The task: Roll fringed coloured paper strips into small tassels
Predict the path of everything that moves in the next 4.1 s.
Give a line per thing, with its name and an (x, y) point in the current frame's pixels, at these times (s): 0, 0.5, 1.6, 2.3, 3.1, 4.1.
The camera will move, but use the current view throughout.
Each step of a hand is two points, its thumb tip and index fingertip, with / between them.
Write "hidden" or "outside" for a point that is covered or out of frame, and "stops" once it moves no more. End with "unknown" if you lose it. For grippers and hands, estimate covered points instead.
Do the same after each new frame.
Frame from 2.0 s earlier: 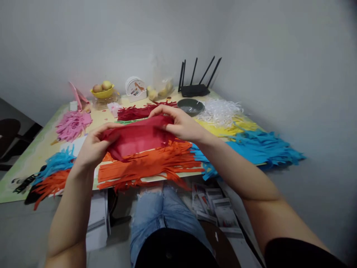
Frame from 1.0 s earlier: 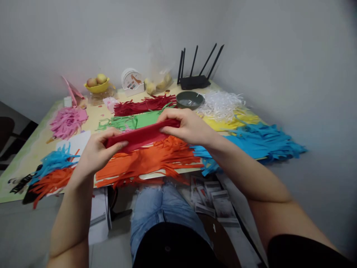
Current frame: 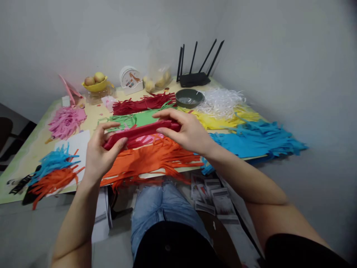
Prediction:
red fringed paper strip: (142, 131) (142, 134) (141, 137) (147, 134) (143, 106) (141, 122)
left hand: (128, 139)/(120, 134) (123, 140)/(122, 137) (125, 145)/(125, 142) (142, 137)/(142, 140) (145, 105)/(146, 105) (145, 107)/(140, 109)
right hand: (159, 131)/(155, 122) (159, 129)/(154, 127) (157, 137)/(152, 134) (155, 137)/(147, 133) (147, 107)/(145, 106) (180, 94)/(182, 93)

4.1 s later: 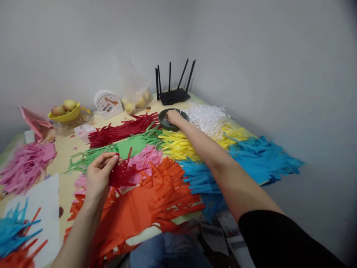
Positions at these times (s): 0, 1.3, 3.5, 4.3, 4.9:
red fringed paper strip: (119, 170) (118, 177) (6, 226) stops
red fringed paper strip: hidden hidden (118, 135) (129, 129) (125, 130)
left hand: (120, 157)/(116, 155) (105, 220)/(108, 217) (63, 182)/(73, 175) (128, 135)/(127, 136) (118, 124)/(119, 121)
right hand: (163, 118)/(165, 117) (103, 223)/(106, 219) (135, 136)/(134, 135) (138, 133)/(138, 132) (128, 136)/(128, 132)

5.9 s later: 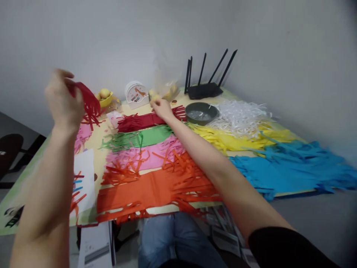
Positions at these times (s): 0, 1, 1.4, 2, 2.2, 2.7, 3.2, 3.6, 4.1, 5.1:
red fringed paper strip: (85, 98) (140, 157) (140, 161) (150, 186) (152, 182) (149, 178) (151, 179) (154, 186) (153, 182) (155, 189)
left hand: (77, 92)/(77, 81) (119, 172)/(121, 164) (117, 179)/(117, 178) (118, 195)/(121, 192) (118, 202)/(126, 193) (129, 193)/(123, 169) (128, 194)/(123, 182) (124, 209)/(124, 206) (133, 193)/(121, 196) (133, 201)/(135, 172)
right hand: (150, 103)/(149, 106) (154, 176)/(149, 140) (168, 165)/(165, 160) (204, 179)/(176, 186) (204, 174)/(178, 179) (184, 183)/(174, 170) (180, 187)/(179, 173) (185, 183)/(186, 188) (183, 195)/(188, 191) (181, 208)/(164, 187)

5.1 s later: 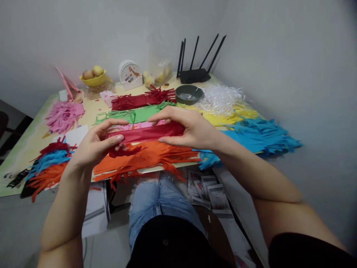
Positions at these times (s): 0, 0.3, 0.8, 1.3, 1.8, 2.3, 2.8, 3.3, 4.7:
red fringed paper strip: (143, 133) (142, 132) (144, 131) (144, 130) (143, 130) (142, 127) (143, 127) (141, 128) (153, 130)
left hand: (126, 137)/(127, 123) (125, 137)/(128, 128) (130, 136)/(130, 137) (123, 142)/(125, 144) (123, 143)/(128, 144) (127, 134)/(126, 130) (122, 135)/(125, 131) (127, 136)/(123, 138) (144, 131)/(145, 133)
right hand: (159, 138)/(149, 124) (161, 130)/(151, 124) (158, 127)/(158, 125) (165, 124)/(163, 130) (168, 124)/(163, 134) (160, 124)/(156, 121) (164, 124)/(157, 125) (158, 124)/(154, 120) (161, 134)/(153, 129)

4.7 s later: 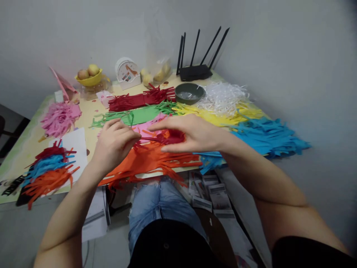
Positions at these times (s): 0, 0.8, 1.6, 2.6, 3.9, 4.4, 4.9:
red fringed paper strip: (150, 138) (137, 101) (125, 107) (133, 116) (121, 142) (125, 144) (119, 157)
left hand: (140, 138)/(141, 140) (140, 101)/(139, 101) (118, 94)/(117, 97) (134, 113)/(134, 112) (123, 139)/(124, 138) (126, 143)/(122, 142) (117, 155)/(117, 153)
right hand: (158, 144)/(149, 137) (139, 103)/(138, 101) unknown

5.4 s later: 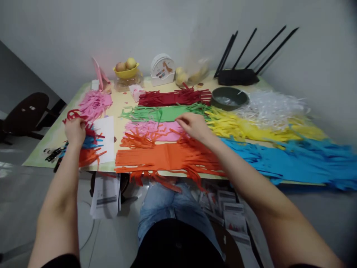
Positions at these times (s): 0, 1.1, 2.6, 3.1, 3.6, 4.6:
red fringed paper strip: (77, 119) (90, 126) stops
pink fringed paper strip: (163, 131) (163, 131) (160, 121) (130, 106) (66, 73) (170, 129)
left hand: (87, 122)/(85, 124) (165, 134)/(165, 136) (151, 116)/(151, 114) unknown
right hand: (177, 121)/(175, 122) (180, 135)/(178, 134) (168, 128)/(164, 126) (170, 120)/(167, 115) (169, 118)/(163, 115) (196, 124)/(192, 122)

